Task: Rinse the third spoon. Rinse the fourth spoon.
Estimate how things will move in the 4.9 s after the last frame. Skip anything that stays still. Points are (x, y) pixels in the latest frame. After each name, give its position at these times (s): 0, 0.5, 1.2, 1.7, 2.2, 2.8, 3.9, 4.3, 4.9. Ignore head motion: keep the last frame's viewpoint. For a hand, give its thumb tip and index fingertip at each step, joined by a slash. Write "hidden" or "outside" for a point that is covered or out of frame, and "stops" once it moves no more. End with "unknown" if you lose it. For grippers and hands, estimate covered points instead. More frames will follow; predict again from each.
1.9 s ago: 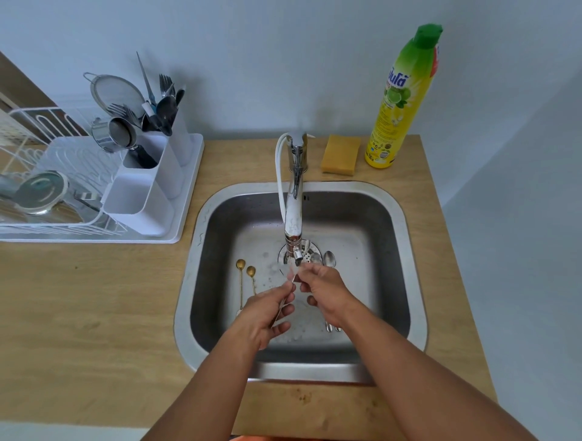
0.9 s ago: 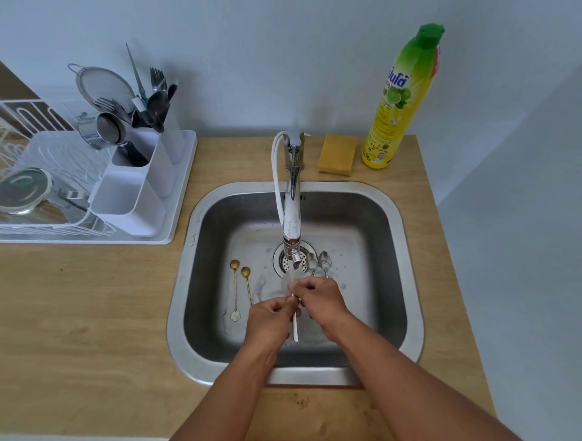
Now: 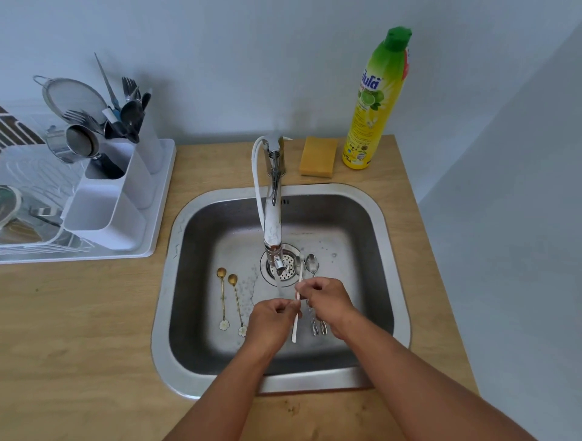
slim silver spoon with small bowl: (297, 302) (326, 294) stops
gold spoon with flower-shaped end: (237, 305) (236, 303) (240, 302) (251, 297) (271, 295) (286, 310) (297, 308) (295, 308) (294, 316)
left hand: (297, 298)/(302, 308) (239, 291)/(236, 297) (234, 297)/(237, 307) (250, 290)/(256, 305) (270, 291)/(273, 302) (287, 294)/(288, 312) (285, 282)/(277, 281) (272, 278)/(288, 280) (287, 278)/(284, 287)
right hand: (299, 285)/(297, 289) (329, 287)/(325, 288) (330, 284)/(329, 293) (325, 286)/(328, 294) (328, 287)/(330, 293) (284, 291)/(286, 295) (287, 290)/(290, 302) (287, 291)/(288, 303) (285, 295)/(287, 308)

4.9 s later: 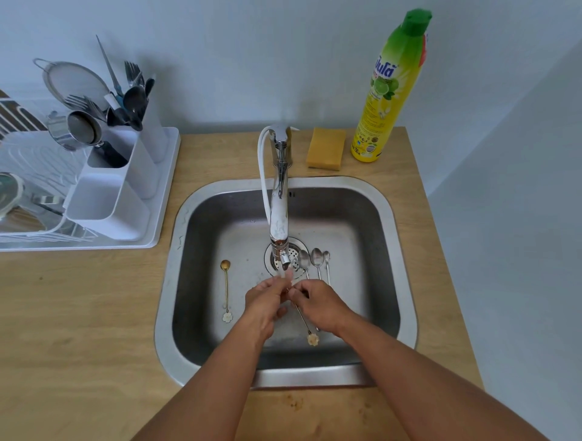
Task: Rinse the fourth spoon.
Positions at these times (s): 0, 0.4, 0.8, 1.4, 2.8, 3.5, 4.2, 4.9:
gold spoon with flower-shaped end: (299, 312) (303, 301) (305, 306) (300, 305) (288, 303) (280, 282) (284, 289) (323, 293)
left hand: (291, 272)/(289, 281) (280, 277)/(284, 274) (290, 274)/(282, 273) (287, 276)/(286, 277) (273, 273)/(288, 286) (281, 272)/(284, 279) (280, 288)/(285, 294) (241, 286)/(236, 286)
right hand: (290, 290)/(291, 303) (296, 281)/(291, 291) (296, 285)/(292, 300) (294, 287)/(290, 299) (285, 278)/(280, 284) (283, 261)/(276, 265) (282, 281)/(279, 285) (330, 288)/(324, 298)

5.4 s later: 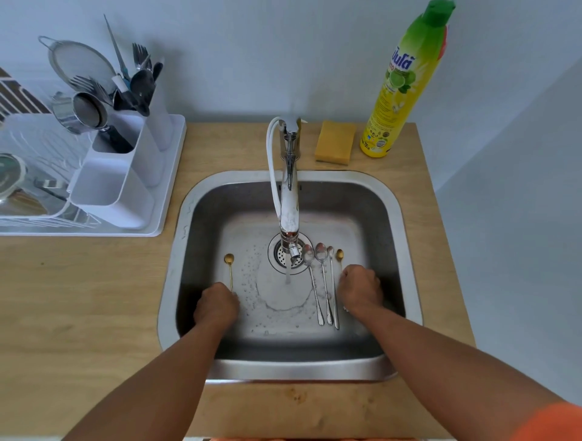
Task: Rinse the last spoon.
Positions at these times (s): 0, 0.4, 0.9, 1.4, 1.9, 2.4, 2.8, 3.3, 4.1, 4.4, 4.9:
gold spoon with flower-shaped end: (231, 285) (250, 291) (288, 289) (298, 294) (302, 299) (305, 301) (305, 308) (309, 308) (294, 289) (292, 290) (302, 299)
left hand: (232, 293)/(227, 301) (254, 293)/(246, 306) (290, 296)/(288, 318) (283, 278)/(289, 284) (280, 264)/(289, 275) (291, 273)/(290, 278) (290, 270)/(292, 289) (288, 277)/(291, 280) (288, 267)/(296, 275) (285, 265)/(294, 276) (295, 271)/(292, 274)
right hand: (350, 279)/(344, 286) (346, 271)/(346, 280) (292, 282)/(287, 285) (294, 284)/(293, 289) (298, 288)/(294, 294) (299, 286)/(296, 296) (301, 292)/(297, 303) (302, 289)/(299, 299) (299, 283)/(298, 293) (297, 285)/(297, 295) (299, 280)/(298, 295)

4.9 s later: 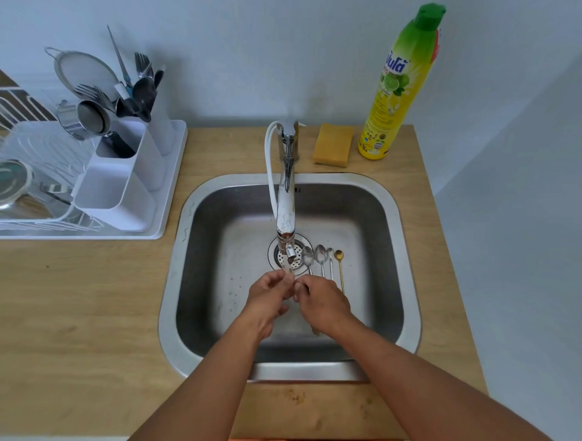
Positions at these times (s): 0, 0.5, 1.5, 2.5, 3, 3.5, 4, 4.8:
gold spoon with flower-shaped end: (300, 300) (299, 296) (291, 278) (286, 287) (288, 290) (297, 286) (340, 280) (349, 281)
left hand: (294, 273)/(291, 276) (276, 262)/(292, 270) (287, 279)/(294, 283) (284, 293)/(291, 301) (288, 297)/(293, 309) (298, 298)/(301, 312) (303, 298)/(301, 304) (259, 282)/(253, 294)
right hand: (298, 282)/(297, 297) (295, 283)/(293, 296) (290, 257)/(284, 260) (290, 270)/(283, 274) (287, 281)/(284, 287) (300, 284)/(294, 289) (342, 276)/(338, 284) (353, 282)/(352, 283)

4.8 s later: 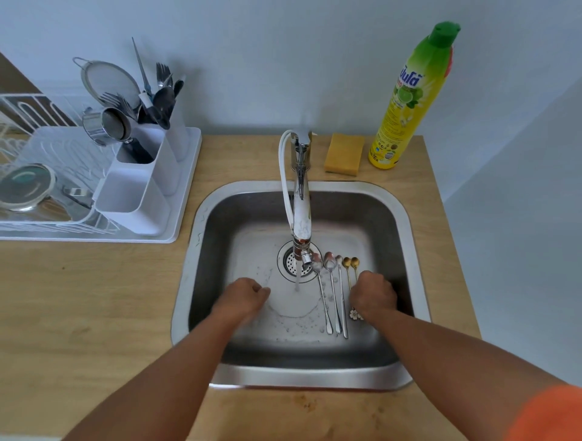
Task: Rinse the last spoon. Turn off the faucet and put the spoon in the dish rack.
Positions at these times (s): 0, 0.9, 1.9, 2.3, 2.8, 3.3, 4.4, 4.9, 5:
long silver spoon: (323, 294) (323, 294) (323, 294) (331, 292) (304, 303) (218, 256) (78, 209) (131, 216) (131, 216)
long silver spoon: (334, 293) (334, 293) (334, 293) (334, 293) (336, 291) (313, 304) (118, 152) (134, 181) (143, 193)
left hand: (269, 288)/(264, 299) (276, 148)/(308, 134) (319, 279)/(314, 296) (322, 289)/(316, 299) (296, 290)/(295, 295) (218, 249)/(216, 256) (98, 212)/(97, 220) (139, 241)/(137, 253) (151, 249)/(148, 260)
right hand: (362, 289)/(361, 290) (348, 289)/(348, 293) (341, 284)/(340, 287) (341, 279)/(342, 284) (330, 284)/(335, 288) (311, 295)/(317, 300) (113, 136)/(121, 146) (134, 184)/(137, 192) (141, 193)/(144, 199)

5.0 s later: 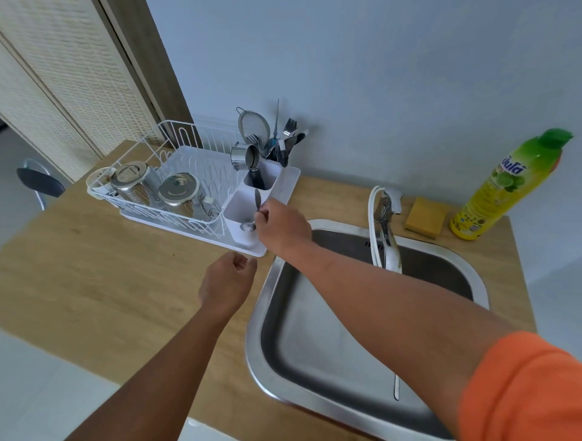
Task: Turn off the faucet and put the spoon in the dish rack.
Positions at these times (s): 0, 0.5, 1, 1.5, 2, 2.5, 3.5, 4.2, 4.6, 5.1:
slim silver spoon with small bowl: (397, 382) (397, 382) (397, 382) (397, 382) (388, 355) (358, 344) (194, 153) (227, 218) stops
gold spoon with flower-shaped end: (409, 340) (409, 340) (409, 340) (409, 340) (409, 340) (409, 349) (294, 281) (253, 176) (255, 209) (249, 222)
long silver spoon: (257, 211) (262, 197) stops
left hand: (251, 257)/(247, 265) (295, 280)/(290, 286) (352, 318)/(346, 325) (396, 338)/(388, 342) (395, 340)/(386, 343) (355, 324)/(350, 332) (184, 144)/(182, 148) (221, 218)/(216, 227) (226, 264)/(220, 263) (244, 280)/(243, 272)
right hand: (261, 211)/(259, 216) (325, 291)/(323, 296) (399, 335)/(396, 340) (426, 344)/(423, 346) (419, 347)/(419, 349) (411, 350)/(414, 357) (293, 290)/(302, 294) (254, 181)/(256, 187) (262, 203)/(257, 205) (303, 263)/(296, 264)

